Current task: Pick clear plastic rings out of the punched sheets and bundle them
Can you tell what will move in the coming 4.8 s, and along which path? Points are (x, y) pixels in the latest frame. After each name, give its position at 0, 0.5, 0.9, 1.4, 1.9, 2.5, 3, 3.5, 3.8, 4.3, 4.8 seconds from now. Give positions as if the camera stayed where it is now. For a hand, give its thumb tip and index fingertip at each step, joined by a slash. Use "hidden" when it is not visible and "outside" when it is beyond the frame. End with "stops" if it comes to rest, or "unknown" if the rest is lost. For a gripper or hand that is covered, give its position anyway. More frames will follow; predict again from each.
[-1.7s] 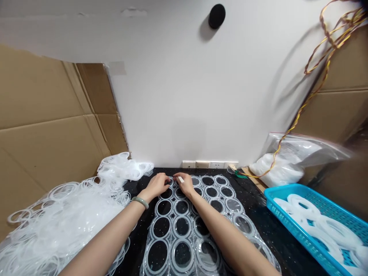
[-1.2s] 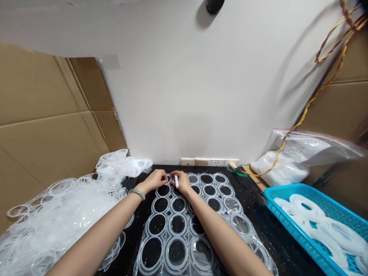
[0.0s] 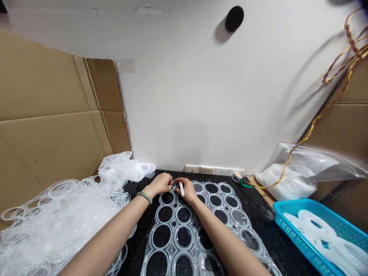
slim metal tweezers: (182, 189) (178, 191) (177, 192) (176, 192) (186, 184) (213, 195) (228, 246) (210, 267) (207, 270) outside (218, 201)
clear plastic ring piece: (173, 186) (172, 185) (165, 172) (152, 166) (114, 209) hidden hidden hidden hidden hidden hidden
left hand: (174, 186)/(174, 182) (174, 183)/(174, 179) (166, 167)/(165, 164) (160, 161)/(158, 159) (106, 212)/(108, 217) (169, 180)/(168, 175) (170, 174)/(169, 170) outside outside outside outside
right hand: (176, 190)/(174, 182) (176, 187)/(174, 181) (175, 188)/(174, 180) (174, 189)/(174, 180) (179, 178)/(178, 179) (210, 188)/(202, 198) (209, 254)/(205, 252) outside outside outside (199, 205)/(196, 203)

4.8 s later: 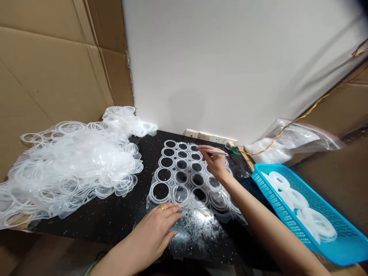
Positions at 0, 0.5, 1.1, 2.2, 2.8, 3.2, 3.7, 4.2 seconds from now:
slim metal tweezers: (214, 152) (202, 194) (201, 191) (195, 172) (197, 172) (197, 174) (193, 186) (194, 157)
left hand: (173, 231)/(187, 217) (177, 224)/(186, 216) (174, 236)/(186, 220) (179, 209)/(188, 199) (179, 208)/(188, 196) (179, 206)/(188, 193) (180, 208)/(187, 195) (183, 197)/(189, 188)
right hand: (198, 153)/(194, 153) (188, 198)/(184, 196) (187, 198)/(184, 197) (186, 175)/(183, 175) (187, 176)/(183, 179) (186, 178)/(183, 181) (184, 179)/(178, 177) (187, 158)/(184, 159)

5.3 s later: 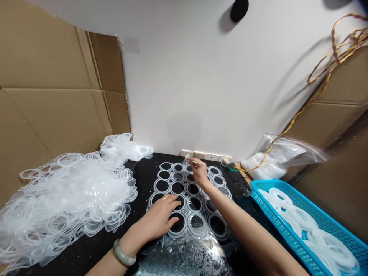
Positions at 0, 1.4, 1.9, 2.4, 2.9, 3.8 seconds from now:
slim metal tweezers: (195, 163) (189, 171) (189, 172) (186, 174) (186, 159) (184, 167)
left hand: (176, 218)/(182, 204) (136, 184)/(137, 182) (177, 193)/(182, 187) (175, 193)/(182, 188) (175, 187)/(180, 182) (178, 183)/(181, 176)
right hand: (187, 161)/(184, 162) (181, 177)/(180, 178) (180, 176)/(180, 178) (180, 172)/(178, 173) (182, 161)/(179, 161) (178, 167)/(176, 169)

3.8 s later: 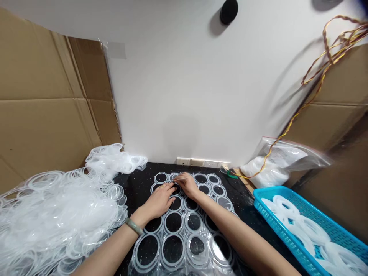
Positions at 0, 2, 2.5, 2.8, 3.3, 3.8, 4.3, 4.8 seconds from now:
slim metal tweezers: (181, 179) (206, 192) (217, 240) (218, 241) (219, 262) (210, 202) (207, 215) (208, 218)
right hand: (175, 179)/(172, 181) (194, 201)/(194, 202) (205, 257)/(204, 257) (205, 257)/(204, 260) (204, 251)/(197, 249) (200, 208)/(197, 209) (198, 224)/(196, 227) (199, 224)/(195, 228)

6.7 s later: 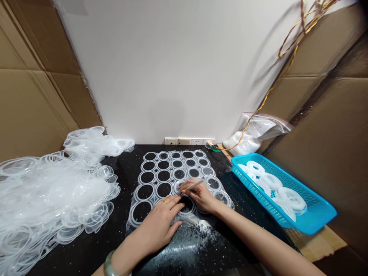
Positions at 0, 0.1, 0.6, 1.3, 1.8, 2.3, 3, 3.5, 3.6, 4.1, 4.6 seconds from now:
slim metal tweezers: (193, 186) (190, 191) (196, 155) (188, 171) (183, 174) (186, 157) (181, 165) (183, 144) (182, 147) (181, 149) (181, 151)
left hand: (179, 221)/(187, 206) (179, 222)/(186, 207) (179, 227)/(187, 208) (181, 199)/(185, 188) (182, 202)/(184, 189) (181, 188)/(183, 183) (178, 184)/(180, 174) (177, 177)/(179, 171) (176, 171)/(179, 165) stops
right hand: (183, 191)/(179, 193) (182, 193)/(177, 193) (188, 157)/(184, 158) (182, 174)/(180, 176) (180, 171)/(177, 172) (178, 162)/(177, 165) (176, 166)/(174, 167) (180, 145)/(180, 148) (177, 150)/(176, 152) (175, 154)/(174, 157) (174, 155)/(173, 156)

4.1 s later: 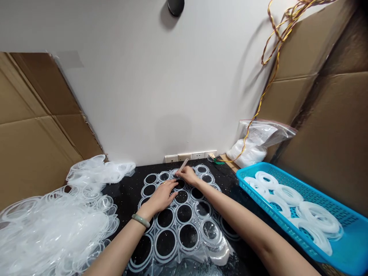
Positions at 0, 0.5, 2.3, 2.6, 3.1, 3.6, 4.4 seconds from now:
slim metal tweezers: (182, 166) (182, 169) (227, 221) (227, 222) (230, 230) (229, 230) (216, 195)
right hand: (176, 173)/(176, 176) (176, 174)/(175, 176) (216, 238)/(214, 237) (217, 237)/(215, 238) (218, 239)/(215, 242) (217, 238)/(214, 241) (205, 205)/(205, 208)

